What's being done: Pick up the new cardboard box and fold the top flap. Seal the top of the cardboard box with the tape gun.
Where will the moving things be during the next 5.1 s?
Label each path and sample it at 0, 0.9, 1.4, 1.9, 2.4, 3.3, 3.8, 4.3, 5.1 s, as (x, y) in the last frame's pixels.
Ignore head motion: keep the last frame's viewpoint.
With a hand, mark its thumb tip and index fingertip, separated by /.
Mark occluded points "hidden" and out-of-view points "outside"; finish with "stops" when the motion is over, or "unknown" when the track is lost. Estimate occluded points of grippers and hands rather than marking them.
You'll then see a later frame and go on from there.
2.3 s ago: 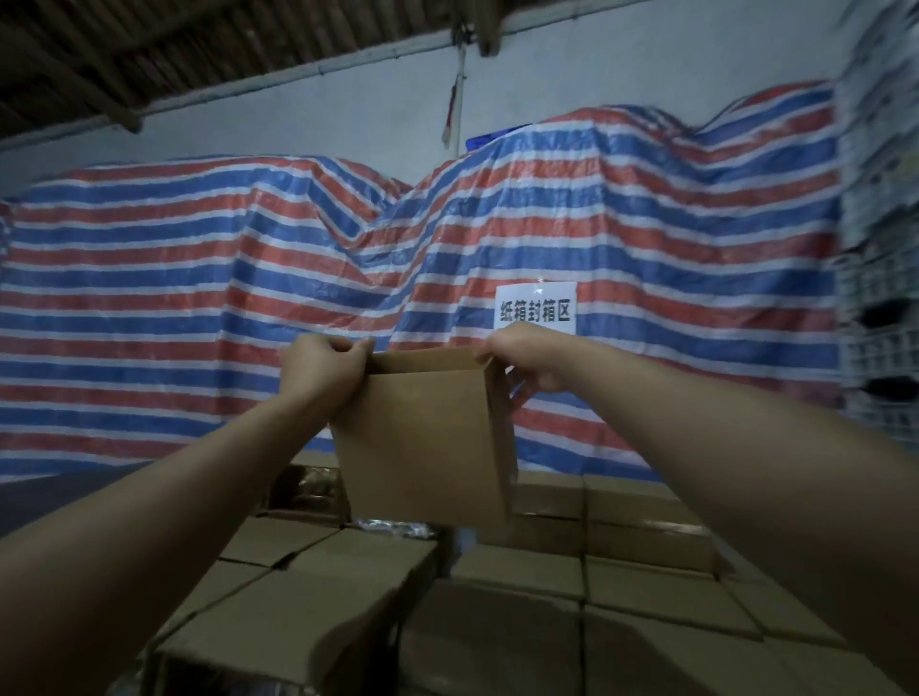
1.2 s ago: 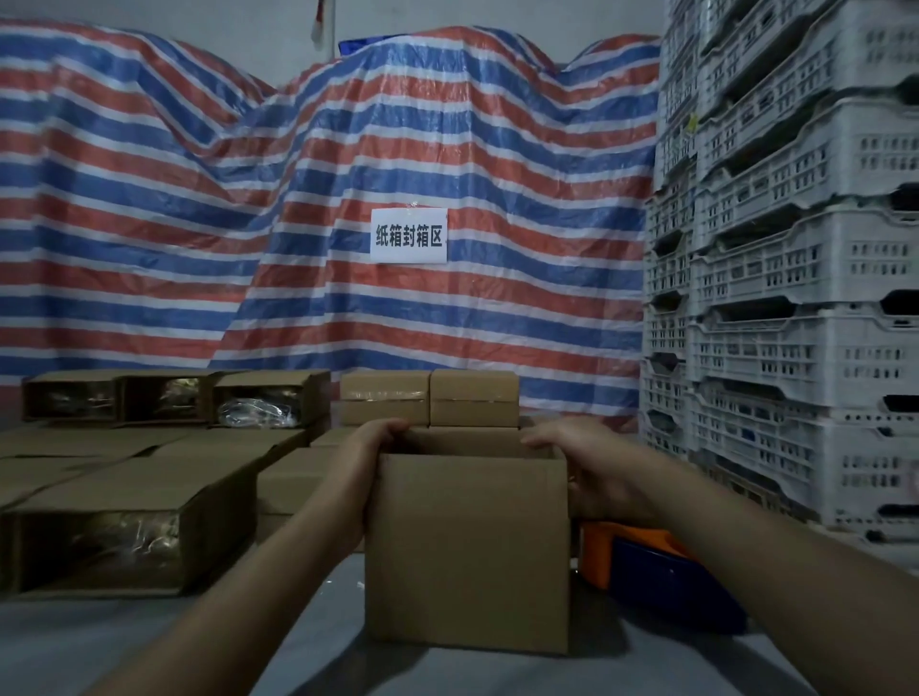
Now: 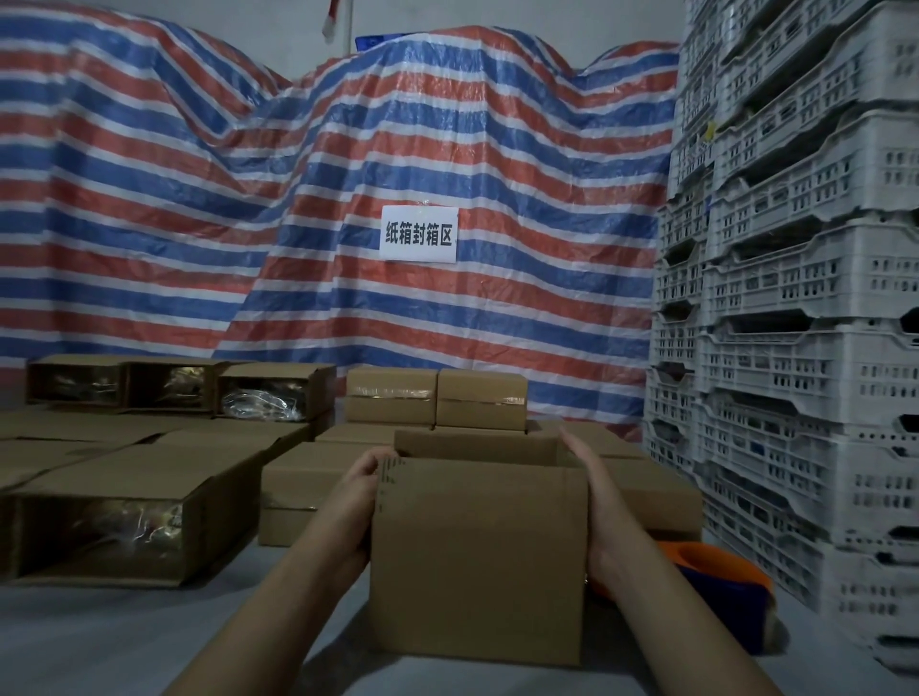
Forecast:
brown cardboard box: (478, 550) (478, 550) (477, 551) (475, 557) (477, 566) stops
orange and blue tape gun: (707, 591) (707, 591) (707, 591) (707, 591) (707, 591) (707, 591) (707, 591) (674, 587) (639, 560)
left hand: (410, 471)/(418, 467) (412, 464)/(428, 481) (379, 447)/(430, 466) (400, 482)/(417, 474) (403, 480)/(376, 419) (412, 453)/(435, 463) (524, 524)/(506, 475) (516, 522)/(508, 466) (519, 489)/(496, 442)
right hand: (559, 419)/(515, 457) (548, 463)/(525, 478) (552, 471)/(530, 484) (547, 454)/(516, 467) (531, 490)/(519, 458) (534, 488)/(507, 487) (529, 481)/(509, 477) (609, 501)/(623, 502) (611, 529)/(668, 566)

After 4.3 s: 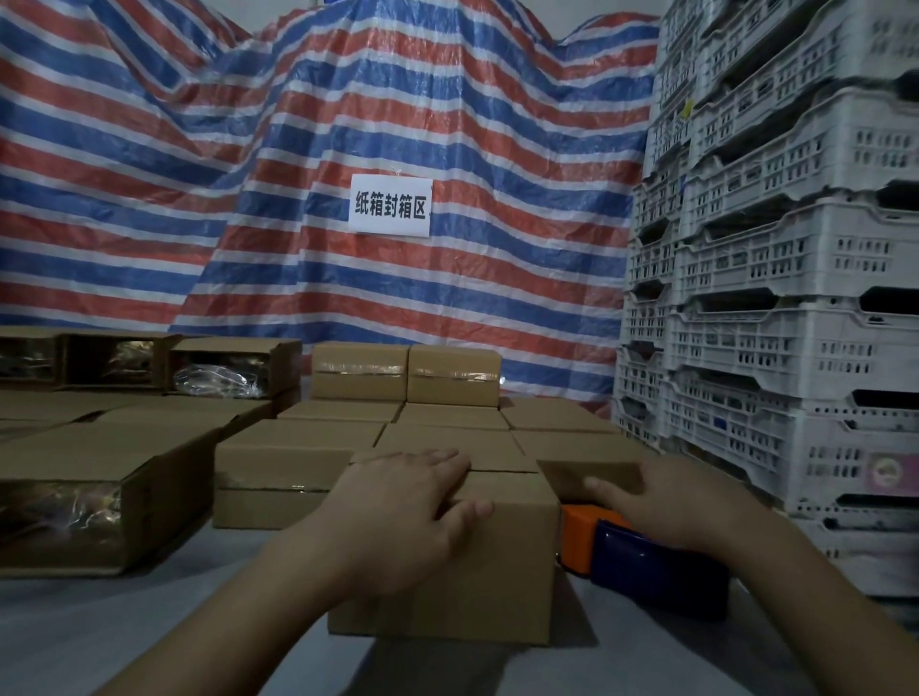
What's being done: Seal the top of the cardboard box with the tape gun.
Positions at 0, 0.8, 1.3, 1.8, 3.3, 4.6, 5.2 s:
orange and blue tape gun: (646, 560) (611, 533) (497, 357) (475, 398) (496, 410) (455, 432) (455, 432)
left hand: (487, 498)/(479, 440) (491, 464)/(467, 416) (413, 379)/(445, 426) (356, 352)/(404, 410) (345, 417)/(344, 419) (331, 474)/(332, 501) (325, 469)/(341, 495)
right hand: (581, 475)/(595, 475) (583, 503)/(638, 538) (480, 280)/(480, 334) (448, 319)/(451, 367) (457, 335)/(463, 385) (398, 389)/(428, 409) (397, 395)/(424, 414)

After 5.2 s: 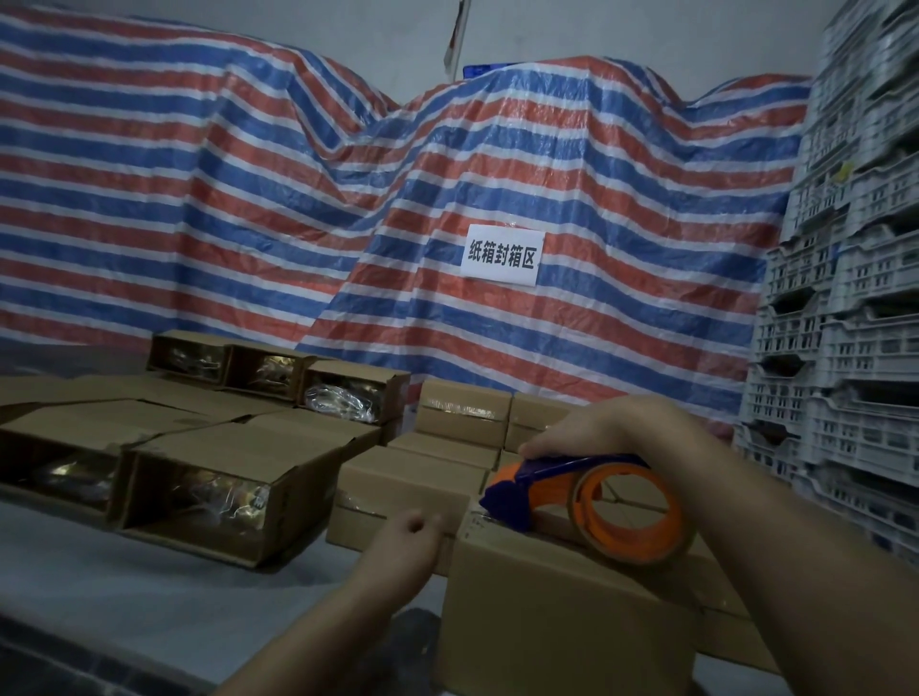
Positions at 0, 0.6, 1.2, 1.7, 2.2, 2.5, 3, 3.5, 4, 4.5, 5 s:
brown cardboard box: (566, 606) (569, 624) (573, 628) (584, 641) (584, 643) (590, 641) stops
orange and blue tape gun: (592, 505) (596, 502) (703, 526) (705, 536) (794, 533) (789, 556) (798, 577) (882, 625) (845, 691) (774, 672) outside
left hand: (438, 509)/(449, 538) (477, 490)/(480, 520) (477, 489)/(475, 527) (587, 566)/(555, 511) (583, 585)/(543, 532) (631, 566)/(554, 542) (704, 646)/(640, 544) (711, 644)/(681, 542) stops
right hand: (516, 448)/(541, 472) (523, 440)/(555, 471) (598, 463)/(649, 492) (603, 472)/(653, 495) (667, 465)/(735, 498) (660, 486)/(730, 514) (669, 486)/(736, 533) (726, 542)/(793, 552) (737, 610)/(763, 593) (734, 634)/(799, 678) (780, 446)/(736, 471)

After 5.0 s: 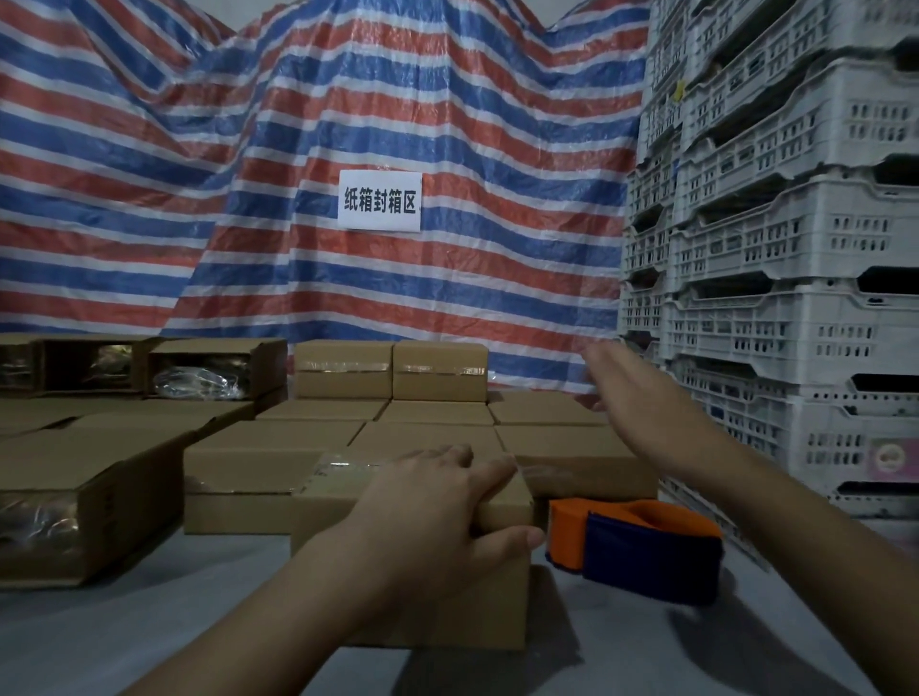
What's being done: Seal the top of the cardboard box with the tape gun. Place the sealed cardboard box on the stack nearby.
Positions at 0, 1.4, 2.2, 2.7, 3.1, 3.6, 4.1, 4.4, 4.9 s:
brown cardboard box: (414, 554) (414, 554) (532, 341) (556, 324) (537, 362) (535, 373) (525, 367) stops
left hand: (542, 528)/(524, 445) (340, 448)/(313, 404) (467, 277)/(448, 299) (547, 346)/(510, 281) (519, 366)/(499, 345) (518, 368)/(498, 355) (457, 299)/(444, 312) (356, 226)/(328, 256) (196, 229)/(153, 259)
right hand: (589, 340)/(566, 372) (552, 448)/(523, 438) (607, 318)/(596, 315) (586, 297)/(583, 317) (561, 331)/(560, 353) (571, 338)/(560, 374) (512, 270)/(515, 294) (397, 220)/(408, 234) (254, 218)/(273, 230)

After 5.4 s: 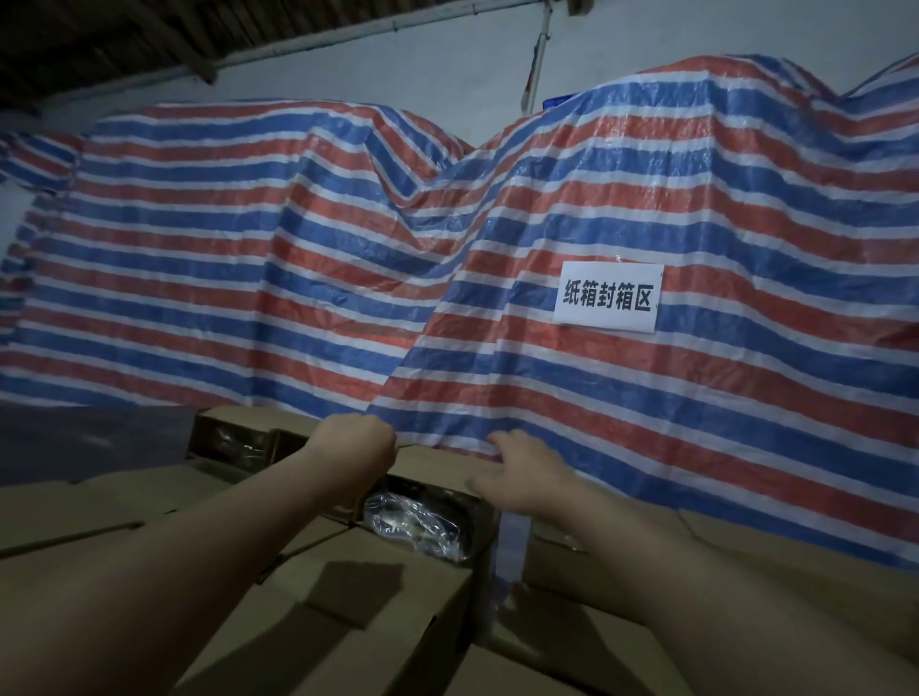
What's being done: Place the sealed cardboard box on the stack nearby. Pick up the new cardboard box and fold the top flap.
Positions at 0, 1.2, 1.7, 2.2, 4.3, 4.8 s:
brown cardboard box with bagged contents: (428, 502) (439, 476) (485, 492) (628, 643) outside outside
left hand: (383, 442)/(372, 451) (442, 404)/(422, 389) (436, 310)/(463, 372) (526, 372)/(582, 459) unknown
right hand: (468, 476)/(484, 439) (503, 418)/(501, 427) (626, 447)/(612, 449) (836, 545)/(838, 583) unknown

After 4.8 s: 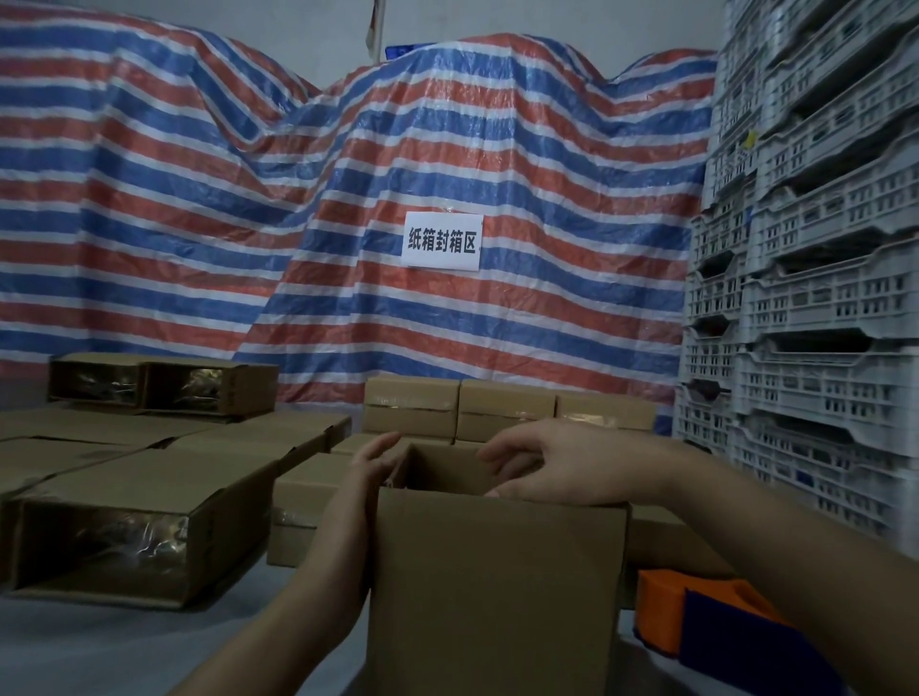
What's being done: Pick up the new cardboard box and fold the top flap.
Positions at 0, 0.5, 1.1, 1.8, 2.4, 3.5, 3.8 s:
brown cardboard box with bagged contents: (498, 577) (495, 576) (492, 580) (493, 585) (494, 585) (494, 597) (493, 603)
left hand: (398, 443)/(412, 430) (418, 505)/(440, 490) (417, 483)/(437, 472) (425, 478)/(439, 477) (425, 492)/(444, 477) (413, 492)/(407, 449) (410, 497)/(406, 439)
right hand: (479, 494)/(468, 449) (529, 414)/(517, 417) (599, 477)/(588, 494) (572, 498)/(555, 458) (563, 462)/(540, 501) (564, 514)/(574, 473) (563, 513)/(593, 437)

